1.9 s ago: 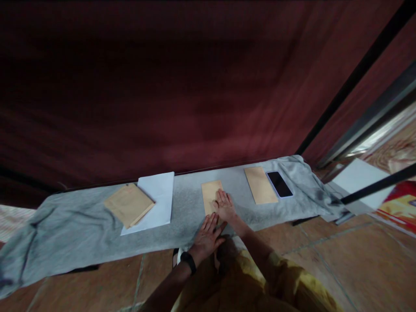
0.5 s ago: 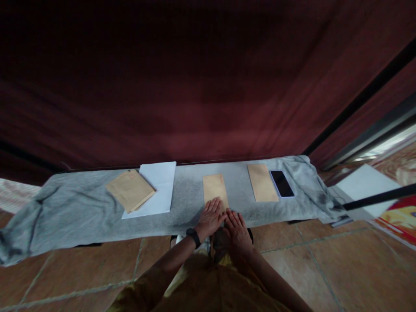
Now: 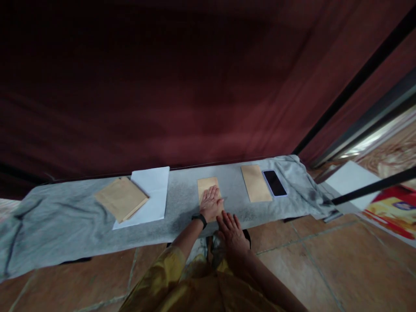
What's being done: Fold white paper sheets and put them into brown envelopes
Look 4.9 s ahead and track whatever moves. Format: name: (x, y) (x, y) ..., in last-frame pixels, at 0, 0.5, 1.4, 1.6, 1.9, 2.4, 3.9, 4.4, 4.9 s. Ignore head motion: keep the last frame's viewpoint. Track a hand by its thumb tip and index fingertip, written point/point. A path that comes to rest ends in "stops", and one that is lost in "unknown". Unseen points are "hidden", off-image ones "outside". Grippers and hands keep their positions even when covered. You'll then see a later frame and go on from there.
left hand: (220, 200)/(218, 189) (208, 213)/(202, 200) (217, 242)/(216, 221) (216, 242)/(216, 221) (217, 243)/(216, 221) (205, 229)/(212, 220) (221, 216)/(219, 214) (208, 222)/(204, 220) (214, 201)/(212, 190)
right hand: (221, 232)/(217, 218) (221, 232)/(218, 218) (222, 233)/(222, 218) (217, 235)/(217, 220) (220, 237)/(219, 220) (222, 230)/(219, 219) (224, 214)/(221, 220) (217, 233)/(211, 222) (215, 234)/(210, 222)

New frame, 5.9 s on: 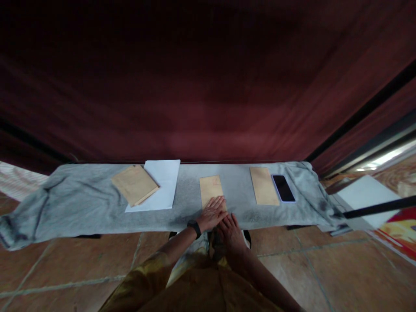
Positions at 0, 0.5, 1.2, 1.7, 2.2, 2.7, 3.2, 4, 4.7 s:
brown envelope: (213, 197) (213, 196) (213, 196) (214, 196) (214, 195) (227, 191) (224, 195) stops
left hand: (226, 213)/(227, 201) (218, 236)/(219, 217) (207, 225)/(213, 216) (209, 217)/(206, 211) (216, 216)/(212, 216) (224, 211)/(221, 210) (215, 214)/(213, 208) (233, 194)/(233, 182) (228, 208)/(232, 198)
right hand: (220, 230)/(216, 220) (223, 230)/(219, 216) (216, 231)/(216, 216) (217, 226)/(215, 216) (219, 221)/(216, 210) (230, 209)/(225, 215) (227, 223)/(224, 211) stops

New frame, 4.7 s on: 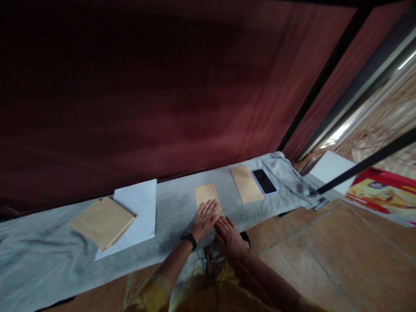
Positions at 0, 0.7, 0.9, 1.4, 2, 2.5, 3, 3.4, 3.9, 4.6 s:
left hand: (216, 217)/(218, 206) (211, 249)/(215, 231) (210, 254)/(213, 233) (204, 244)/(208, 232) (205, 235)/(210, 231) (208, 237)/(215, 231) (210, 231)/(209, 227) (213, 226)/(211, 223) (207, 225)/(205, 211) (207, 237)/(213, 228)
right hand: (218, 236)/(213, 224) (228, 238)/(220, 226) (225, 237)/(217, 225) (221, 243)/(214, 229) (224, 235)/(215, 227) (219, 222)/(218, 230) unknown

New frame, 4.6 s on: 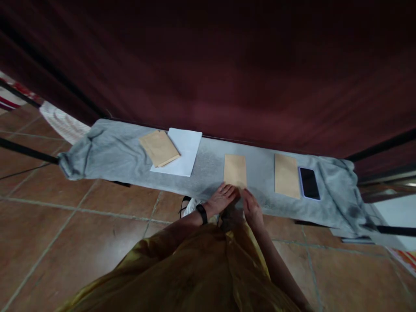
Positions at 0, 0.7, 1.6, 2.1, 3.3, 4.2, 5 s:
left hand: (229, 199)/(236, 195) (234, 201)/(237, 192) (243, 178)/(245, 168) (238, 198)/(242, 187) (228, 214)/(234, 198) (233, 206)/(234, 193) (245, 180)/(245, 169)
right hand: (243, 201)/(240, 193) (236, 207)/(238, 194) (237, 205)/(236, 192) (238, 205)/(236, 193) (239, 210)/(241, 197) (236, 208)/(238, 196) (234, 206)/(236, 195)

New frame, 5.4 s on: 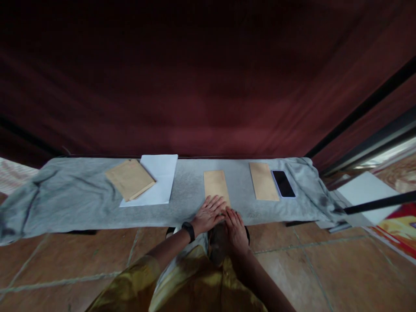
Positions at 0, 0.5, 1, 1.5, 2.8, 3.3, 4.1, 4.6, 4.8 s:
left hand: (223, 217)/(227, 205) (220, 233)/(223, 214) (216, 224)/(222, 216) (214, 215)/(219, 211) (224, 215)/(224, 206) (219, 211)/(222, 199) (223, 196)/(224, 185) (209, 210)/(205, 197) (208, 212)/(206, 199)
right hand: (227, 224)/(222, 212) (229, 225)/(226, 212) (231, 225)/(228, 212) (232, 218)/(230, 209) (227, 209)/(226, 207) (223, 227)/(219, 214) stops

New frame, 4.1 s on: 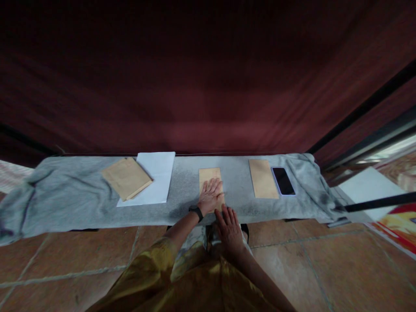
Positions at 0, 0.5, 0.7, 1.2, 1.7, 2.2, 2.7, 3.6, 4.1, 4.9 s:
brown envelope: (211, 189) (211, 190) (211, 190) (213, 188) (251, 184) (267, 179) (266, 178) (265, 178) (263, 181) (263, 181)
left hand: (222, 195)/(222, 184) (207, 209)/(204, 196) (206, 211)/(204, 198) (211, 204)/(211, 196) (212, 206)/(214, 199) (205, 209)/(211, 202) (204, 209)/(211, 202) (205, 210)/(211, 202) (182, 200)/(177, 189) (165, 201)/(168, 196)
right hand: (220, 226)/(217, 211) (221, 226)/(217, 212) (219, 224)/(217, 211) (221, 215)/(219, 204) (251, 199)/(248, 206) (262, 190)/(263, 196) (262, 192)/(260, 195) (264, 195)/(260, 199) (236, 211)/(237, 200) (237, 211)/(238, 199)

